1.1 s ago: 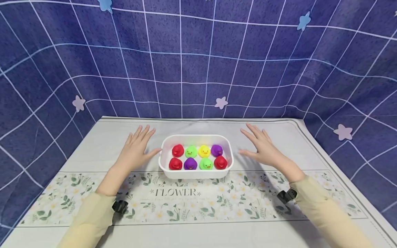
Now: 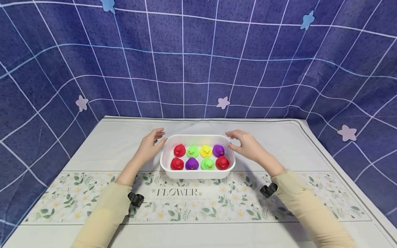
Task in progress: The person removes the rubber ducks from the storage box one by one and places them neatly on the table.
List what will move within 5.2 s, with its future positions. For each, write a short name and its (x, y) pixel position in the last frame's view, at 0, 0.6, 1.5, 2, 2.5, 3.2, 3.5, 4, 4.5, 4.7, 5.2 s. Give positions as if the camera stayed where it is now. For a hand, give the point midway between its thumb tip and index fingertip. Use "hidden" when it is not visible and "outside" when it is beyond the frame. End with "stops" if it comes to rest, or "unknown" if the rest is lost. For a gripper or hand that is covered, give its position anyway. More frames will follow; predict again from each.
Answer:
purple rubber duck: (218, 150) (218, 150) (218, 150) (218, 150) (219, 145) (229, 138) (233, 139) (239, 141) (241, 146) (241, 147) (241, 150)
left hand: (161, 134) (166, 134) stops
right hand: (222, 140) (214, 145) (213, 149) (213, 150) (214, 144) (224, 137) (228, 138) (235, 139) (237, 144) (237, 146) (237, 148)

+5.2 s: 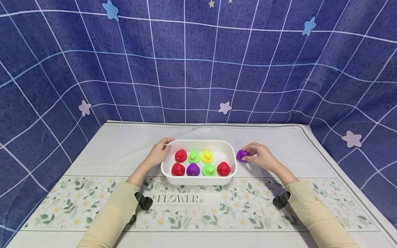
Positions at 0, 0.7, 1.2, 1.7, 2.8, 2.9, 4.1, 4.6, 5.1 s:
right hand: (239, 154) (238, 156) (239, 150) (230, 144) (205, 150) (204, 150) (203, 155) stops

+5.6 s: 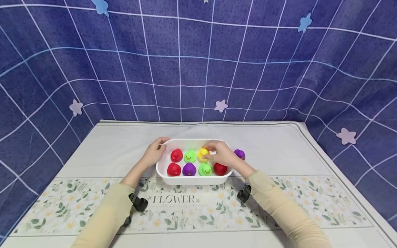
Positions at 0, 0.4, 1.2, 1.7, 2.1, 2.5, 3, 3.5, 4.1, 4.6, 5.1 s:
yellow rubber duck: (203, 154) (202, 153) (206, 149) (212, 147) (219, 145) (226, 145) (233, 145) (241, 147) (247, 148) (251, 151) (252, 154)
right hand: (198, 153) (198, 151) (202, 150) (209, 147) (217, 145) (223, 144) (231, 145) (238, 146) (245, 147) (249, 149) (250, 152)

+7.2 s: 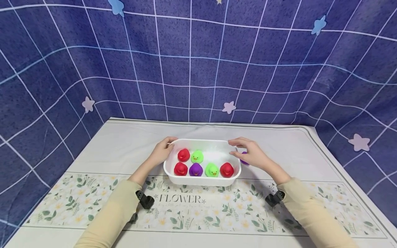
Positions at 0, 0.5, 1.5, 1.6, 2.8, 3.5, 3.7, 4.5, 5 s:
green rubber duck: (197, 156) (197, 156) (197, 156) (197, 156) (197, 158) (199, 157) (201, 155) (211, 150) (222, 149)
right hand: (226, 148) (211, 149) (194, 151) (193, 151) (192, 157) (194, 154) (195, 152) (206, 150) (218, 149)

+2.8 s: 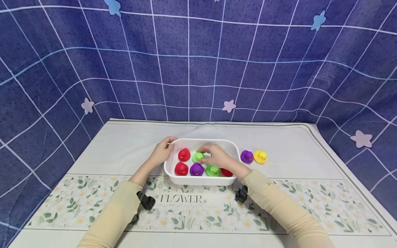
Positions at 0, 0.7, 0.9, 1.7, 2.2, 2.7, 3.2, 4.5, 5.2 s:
green rubber duck: (198, 158) (200, 156) (201, 154) (211, 150) (223, 148) (234, 147) (241, 147) (259, 150) (268, 150)
right hand: (193, 157) (194, 153) (195, 152) (206, 149) (218, 148) (230, 146) (238, 145) (257, 149) (265, 148)

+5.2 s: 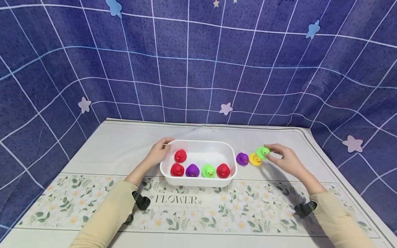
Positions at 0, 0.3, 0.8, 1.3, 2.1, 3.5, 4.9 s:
green rubber duck: (263, 153) (267, 154) (269, 159) stops
right hand: (260, 151) (265, 152) (267, 157) (266, 158) (265, 153) (229, 150) (201, 150)

